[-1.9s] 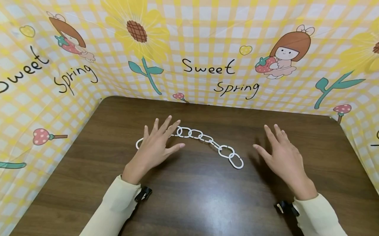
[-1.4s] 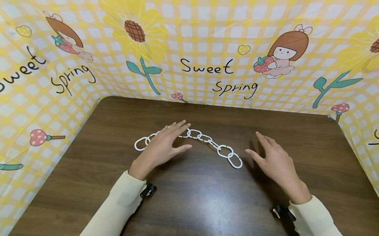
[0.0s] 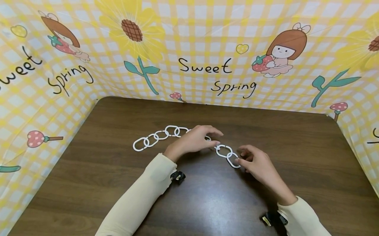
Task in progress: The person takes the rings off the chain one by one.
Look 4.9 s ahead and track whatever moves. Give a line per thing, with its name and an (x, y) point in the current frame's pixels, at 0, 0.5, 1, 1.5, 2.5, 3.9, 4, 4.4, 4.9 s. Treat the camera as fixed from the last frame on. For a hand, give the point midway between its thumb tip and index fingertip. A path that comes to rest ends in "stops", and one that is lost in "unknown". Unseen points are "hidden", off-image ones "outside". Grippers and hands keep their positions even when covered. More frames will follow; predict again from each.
white plastic ring: (234, 160) (234, 160) (234, 160) (234, 160) (235, 159) (238, 156) (238, 155) (239, 154) (239, 152)
left hand: (214, 139) (216, 141) (217, 145) (217, 147) (217, 146) (217, 144) (217, 145) (219, 145) (221, 143)
right hand: (230, 154) (230, 155) (229, 156) (231, 155) (233, 156) (237, 153) (237, 153) (237, 150) (237, 149)

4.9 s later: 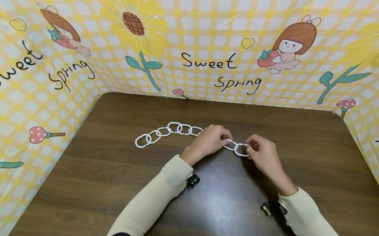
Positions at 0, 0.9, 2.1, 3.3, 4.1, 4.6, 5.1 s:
right hand: (241, 146) (240, 143) (239, 141) (237, 140) stops

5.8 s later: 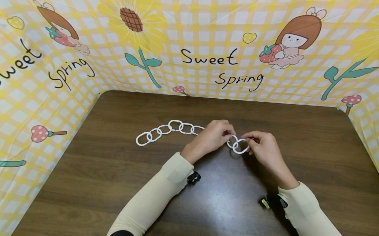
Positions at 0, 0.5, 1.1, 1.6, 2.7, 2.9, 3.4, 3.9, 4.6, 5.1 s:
white plastic ring: (240, 146) (241, 146) (242, 146) (245, 143) (267, 119) (269, 117) (274, 113) stops
right hand: (237, 139) (237, 139) (238, 139) (242, 136) (264, 116) (266, 115) (271, 111) stops

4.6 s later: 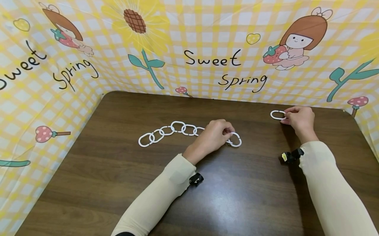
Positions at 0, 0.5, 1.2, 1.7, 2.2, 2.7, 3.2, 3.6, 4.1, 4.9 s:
right hand: (276, 113) (276, 113) (276, 112) (276, 111) (267, 112) (255, 120) (245, 130) (238, 136) (233, 138) (233, 137)

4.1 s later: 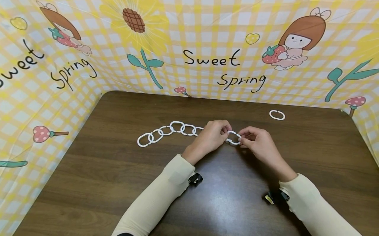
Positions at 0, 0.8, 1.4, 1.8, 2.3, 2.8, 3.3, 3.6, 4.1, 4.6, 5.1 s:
left hand: (222, 132) (222, 132) (214, 135) (212, 137) (212, 137) (212, 136) (212, 135) stops

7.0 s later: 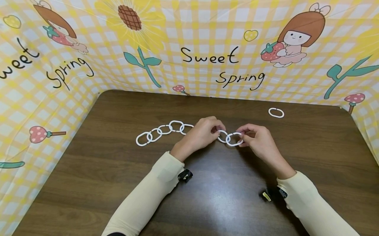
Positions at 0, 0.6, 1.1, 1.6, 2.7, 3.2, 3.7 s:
white plastic ring: (235, 139) (233, 140) (232, 140) (232, 140) (233, 141) (239, 138) (245, 134)
right hand: (231, 134) (230, 134) (228, 133) (227, 133) (228, 134) (233, 131) (241, 126)

